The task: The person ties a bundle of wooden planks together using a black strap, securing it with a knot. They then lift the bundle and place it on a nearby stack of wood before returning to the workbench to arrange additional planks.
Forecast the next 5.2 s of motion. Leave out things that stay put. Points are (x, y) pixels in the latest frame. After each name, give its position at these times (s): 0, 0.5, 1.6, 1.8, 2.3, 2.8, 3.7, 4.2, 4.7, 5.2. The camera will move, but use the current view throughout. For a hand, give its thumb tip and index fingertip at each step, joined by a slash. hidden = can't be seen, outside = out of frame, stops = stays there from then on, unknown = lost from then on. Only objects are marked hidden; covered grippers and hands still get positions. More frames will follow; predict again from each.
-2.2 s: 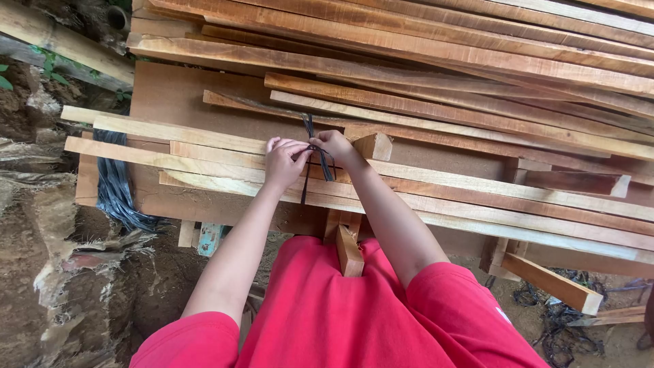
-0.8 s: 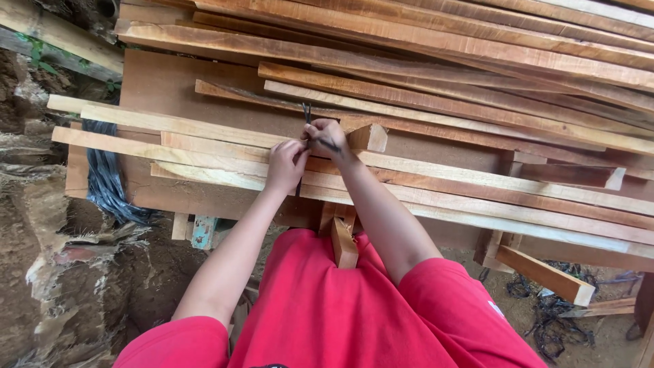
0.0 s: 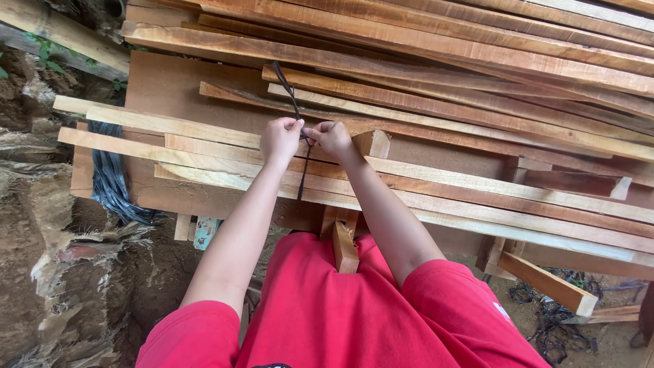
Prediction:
left hand: (304, 124)/(300, 126) (305, 139)/(307, 135) (305, 137)/(303, 138) (306, 136)/(304, 137) (305, 137)/(304, 138) (307, 139)/(306, 138) (309, 137)/(308, 137) (306, 134)/(305, 135) (304, 129)/(302, 134) (306, 127)/(306, 131)
right hand: (307, 133)/(309, 141) (311, 130)/(309, 139) (308, 133)/(315, 131) (311, 139)/(308, 129) (312, 138)/(310, 136) (313, 136)/(312, 135) (309, 148)/(318, 145) (316, 141)/(315, 137) (313, 143)/(318, 143) (319, 149)/(323, 153)

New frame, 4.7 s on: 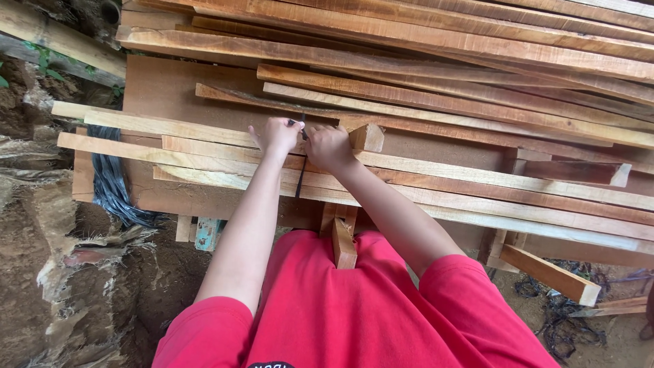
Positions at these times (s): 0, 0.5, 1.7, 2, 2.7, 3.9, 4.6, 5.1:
left hand: (299, 126)/(298, 131) (302, 124)/(302, 129) (298, 122)/(297, 124) (298, 122)/(298, 124) (299, 121)/(299, 124) (331, 201)/(318, 157) (331, 199)/(320, 152) (331, 198)/(313, 151)
right hand: (309, 140)/(314, 140) (316, 146)/(320, 150) (310, 150)/(305, 154) (308, 144)/(305, 148) (306, 146)/(301, 152) (390, 207)/(413, 168) (391, 200)/(413, 163) (375, 187)/(373, 181)

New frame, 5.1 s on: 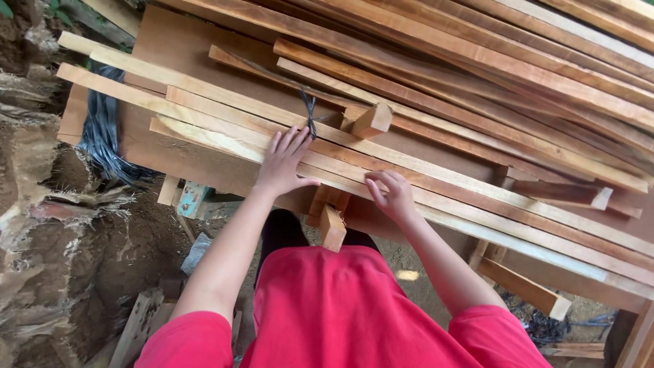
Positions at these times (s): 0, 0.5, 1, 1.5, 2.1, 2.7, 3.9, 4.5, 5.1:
black plastic strap: hidden hidden hidden hidden (127, 118) (114, 89) (378, 167) (463, 190) (469, 195)
left hand: (320, 186)/(312, 137) (205, 168)/(206, 162) (134, 128)/(130, 127) (138, 118)/(137, 116) (131, 124)/(134, 120) (128, 122)/(123, 115) (366, 155)/(376, 150) (467, 191)/(463, 195) (451, 207)/(446, 177)
right hand: (364, 182)/(364, 176) (195, 139)/(194, 135) (124, 126)/(129, 121) (128, 116)/(122, 114) (123, 114)/(136, 112) (119, 95)/(117, 92) (379, 177)/(366, 173) (458, 204)/(448, 195) (469, 203)/(470, 201)

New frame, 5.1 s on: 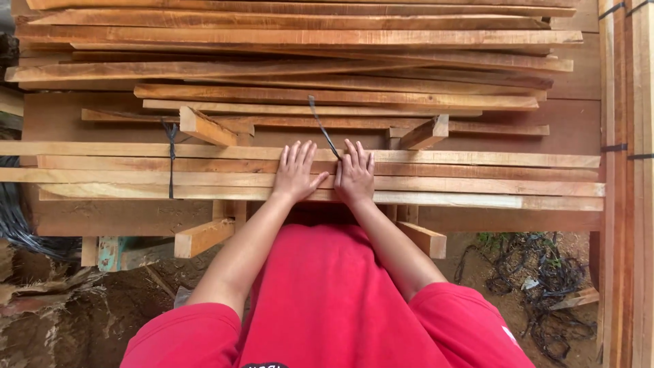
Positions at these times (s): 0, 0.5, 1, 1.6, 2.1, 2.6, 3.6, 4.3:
black plastic strap: (338, 156) (346, 145) (347, 139) (346, 143) (318, 212) (319, 145) (346, 206) (350, 201)
left hand: (328, 174)/(314, 147) (324, 162)/(313, 150) (332, 178)/(326, 144) (330, 204)/(336, 154) (294, 148)/(295, 133) (317, 136)/(311, 141) (349, 143)/(351, 141) (348, 152)/(352, 144)
right hand: (340, 163)/(343, 161) (345, 151)/(346, 149) (347, 144)/(347, 145) (346, 150)/(345, 147) (335, 209)/(324, 207) (343, 204)/(340, 209) (345, 194)/(339, 203) (357, 174)/(342, 198)

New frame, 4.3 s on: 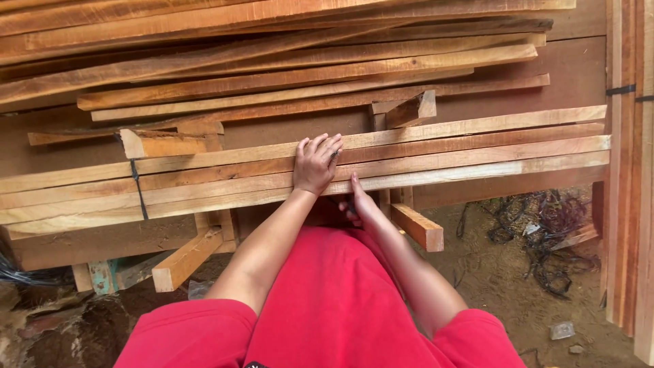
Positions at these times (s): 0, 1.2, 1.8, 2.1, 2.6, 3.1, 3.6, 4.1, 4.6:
black plastic strap: (349, 204) (333, 149) (346, 147) (343, 143) (341, 144) (333, 143) stops
left hand: (341, 151)/(344, 141) (336, 136)/(333, 153) (327, 136)/(322, 149) (327, 136)/(323, 148) (325, 132)/(329, 139) (332, 132)/(332, 139) (329, 134)/(335, 135) (331, 126)/(334, 135) (338, 138)/(334, 139)
right hand: (354, 174)/(341, 200) (327, 164)/(335, 154) (344, 140)/(341, 140) (340, 137)/(341, 136) (339, 141)/(346, 131) (332, 143)/(330, 143) (332, 145)/(331, 141) (338, 134)/(335, 136) (332, 147)/(338, 139)

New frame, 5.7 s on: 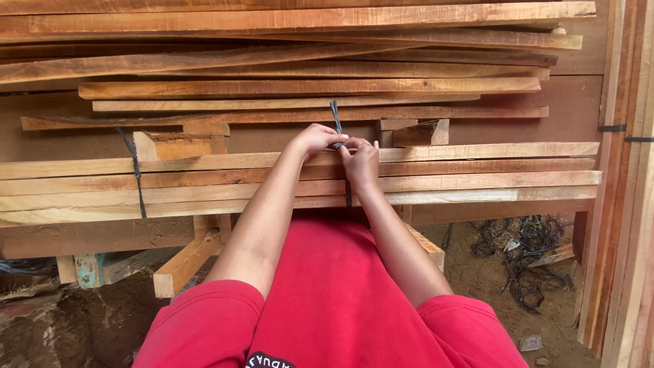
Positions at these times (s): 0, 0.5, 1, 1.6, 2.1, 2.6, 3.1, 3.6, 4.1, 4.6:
left hand: (346, 140)/(343, 142) (343, 129)/(341, 135) (340, 129)/(338, 138) (343, 126)/(347, 133) (347, 126)/(349, 134) (348, 145)/(346, 143) (343, 140)/(340, 141) (339, 139)/(336, 140) (344, 138)/(346, 133) (342, 143)/(349, 138)
right hand: (342, 148)/(344, 147) (344, 135)/(339, 141) (342, 136)/(338, 145) (339, 150)/(336, 153) (346, 145)/(340, 149) (335, 152)/(346, 152) (346, 152)/(351, 154) (341, 139)/(338, 153) (339, 153)/(339, 161) (350, 137)/(343, 148)

